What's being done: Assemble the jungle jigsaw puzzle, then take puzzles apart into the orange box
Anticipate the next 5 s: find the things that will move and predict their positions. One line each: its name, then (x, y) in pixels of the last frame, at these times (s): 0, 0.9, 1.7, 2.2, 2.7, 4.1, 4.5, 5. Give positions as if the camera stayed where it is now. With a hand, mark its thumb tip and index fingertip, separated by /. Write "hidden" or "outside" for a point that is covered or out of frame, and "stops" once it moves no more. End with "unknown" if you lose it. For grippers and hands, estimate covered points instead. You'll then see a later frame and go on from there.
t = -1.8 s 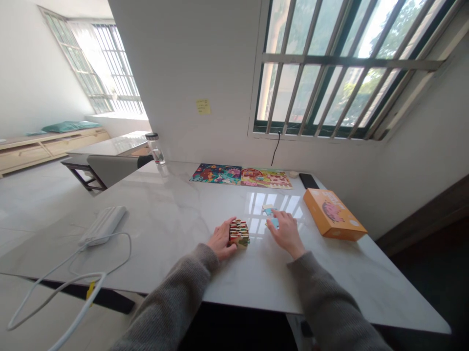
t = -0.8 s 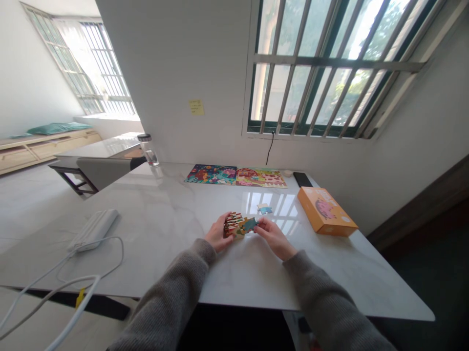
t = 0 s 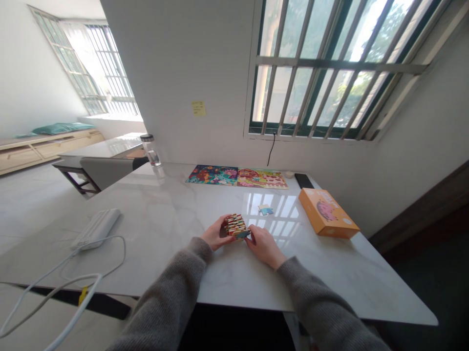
blue puzzle piece: (266, 211) (264, 214) (246, 228) (243, 231) (242, 233) hidden hidden hidden
orange puzzle box: (328, 213) (328, 213) (328, 213) (328, 213) (328, 213) (325, 211) (317, 211) (265, 210)
right hand: (248, 238)/(249, 238) (263, 219)/(261, 208) (254, 222)/(252, 216) (247, 235)/(245, 226) (246, 234)/(248, 234) (314, 220)/(324, 212) (315, 222)/(326, 213) (260, 229)/(268, 214)

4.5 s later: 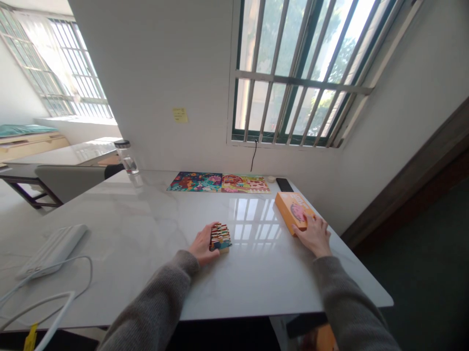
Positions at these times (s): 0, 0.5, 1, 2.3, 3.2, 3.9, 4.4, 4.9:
stack of jungle puzzle pieces: (221, 237) (215, 236) (211, 231) (210, 231) (209, 231) (225, 228) (237, 217) (235, 219)
orange puzzle box: (296, 214) (248, 215) (243, 216) (246, 216) (240, 217) (236, 228) (238, 230) (239, 236)
left hand: (215, 251)/(220, 224) (211, 250)/(213, 224) (210, 239)/(208, 217) (209, 239)/(206, 217) (210, 240)/(207, 217) (225, 242)/(220, 209) (219, 220)/(221, 203) (216, 235)/(213, 230)
right hand: (295, 224)/(304, 214) (244, 234)/(252, 219) (243, 238)/(246, 220) (277, 230)/(272, 239) (254, 240)/(249, 233) (243, 239)/(243, 211) (236, 231)/(237, 204) (234, 228)/(236, 203)

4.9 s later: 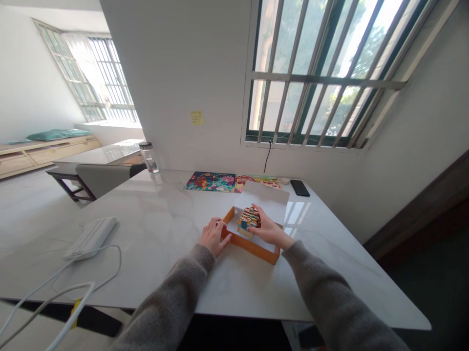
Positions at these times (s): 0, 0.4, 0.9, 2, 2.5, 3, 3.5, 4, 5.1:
stack of jungle puzzle pieces: (248, 219) (237, 231) (234, 229) (234, 229) (234, 229) (235, 230) (235, 230) (235, 230) (178, 211)
left hand: (229, 235)/(226, 230) (230, 245)/(225, 243) (229, 244)/(224, 241) (230, 243)/(225, 242) (230, 244)/(226, 242) (228, 241)/(225, 240) (227, 241)/(226, 238) (228, 243)/(229, 232) (225, 243)/(225, 244)
right hand: (247, 229)/(249, 204) (239, 240)/(234, 218) (237, 243)/(235, 215) (233, 252)/(235, 227) (234, 253)/(238, 227) (242, 249)/(243, 229) (242, 252)/(239, 229) (242, 255)/(240, 233) (258, 246)/(257, 250)

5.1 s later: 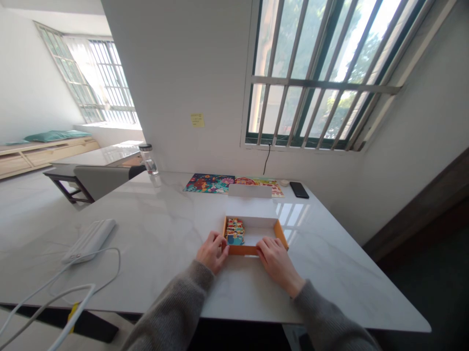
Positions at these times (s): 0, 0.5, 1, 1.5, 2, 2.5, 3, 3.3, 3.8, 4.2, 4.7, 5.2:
orange puzzle box: (254, 236) (217, 227) (199, 221) (195, 221) (186, 217) stops
pink farm jigsaw puzzle: (259, 184) (259, 184) (259, 184) (259, 184) (259, 184) (259, 184) (259, 184) (259, 184) (259, 183) (259, 184) (260, 188) (263, 201)
left hand: (226, 245)/(225, 247) (190, 238)/(189, 239) (170, 231)/(169, 231) (229, 242)/(236, 230) (220, 230)/(225, 231) (244, 215)/(241, 208) (243, 202)/(239, 196) (243, 202)/(239, 194) (243, 200)/(238, 193) (243, 198)/(239, 193) (241, 202)/(238, 199) (240, 216)/(236, 210)
right hand: (258, 248)/(258, 252) (222, 236)/(221, 239) (205, 231)/(199, 225) (252, 230)/(253, 218) (262, 234)/(261, 223) (270, 222)/(269, 216) (272, 210)/(271, 205) (273, 207)/(274, 203) (279, 200)/(282, 196) (278, 198)/(281, 195) (284, 203)/(283, 202) (298, 217)/(293, 218)

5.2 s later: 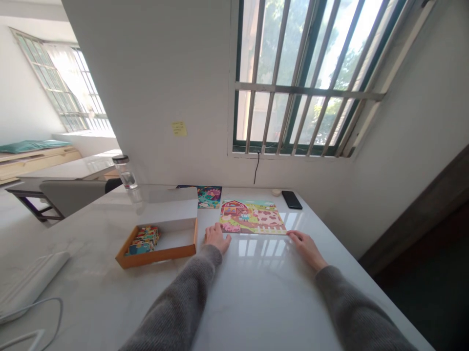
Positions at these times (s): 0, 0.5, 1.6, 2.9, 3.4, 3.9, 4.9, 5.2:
pink farm jigsaw puzzle: (252, 217) (251, 239) (253, 250) (249, 257) stops
bunch of farm puzzle pieces: hidden hidden hidden (223, 269) (216, 262) (224, 265) (219, 267) (220, 266)
left hand: (227, 235)/(222, 228) (216, 270)/(213, 257) (217, 286)/(223, 268) (220, 263)/(220, 261) (218, 259)/(214, 258) (227, 274)/(227, 266) (221, 268)/(220, 265) (221, 267)/(219, 267)
right hand: (291, 234)/(286, 235) (300, 254)/(296, 259) (257, 259)/(252, 251) (228, 267)/(227, 258) (231, 295)/(231, 278) (230, 271)/(230, 264) (240, 282)/(237, 277) (238, 279)/(237, 277)

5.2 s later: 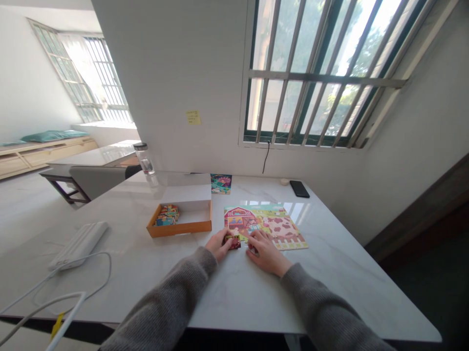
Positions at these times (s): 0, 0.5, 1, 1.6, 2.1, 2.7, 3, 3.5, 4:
bunch of farm puzzle pieces: (233, 240) (233, 240) (234, 238) (246, 242) (248, 237) (245, 239) (244, 241) (252, 234) (254, 235)
left hand: (234, 240)/(232, 240) (235, 240)/(232, 241) (237, 238)/(233, 238) (245, 242)/(244, 242) (250, 240)/(246, 239) (237, 241)/(240, 239) (240, 244)/(245, 242) (227, 240)/(230, 230) (227, 242)/(232, 234)
right hand: (249, 251)/(249, 249) (249, 250)/(249, 248) (258, 230)/(251, 226) (259, 238)/(251, 223) (257, 239)/(250, 224) (253, 240)/(244, 235) (248, 243)/(241, 237) (256, 235)/(251, 231) (258, 233)/(252, 227)

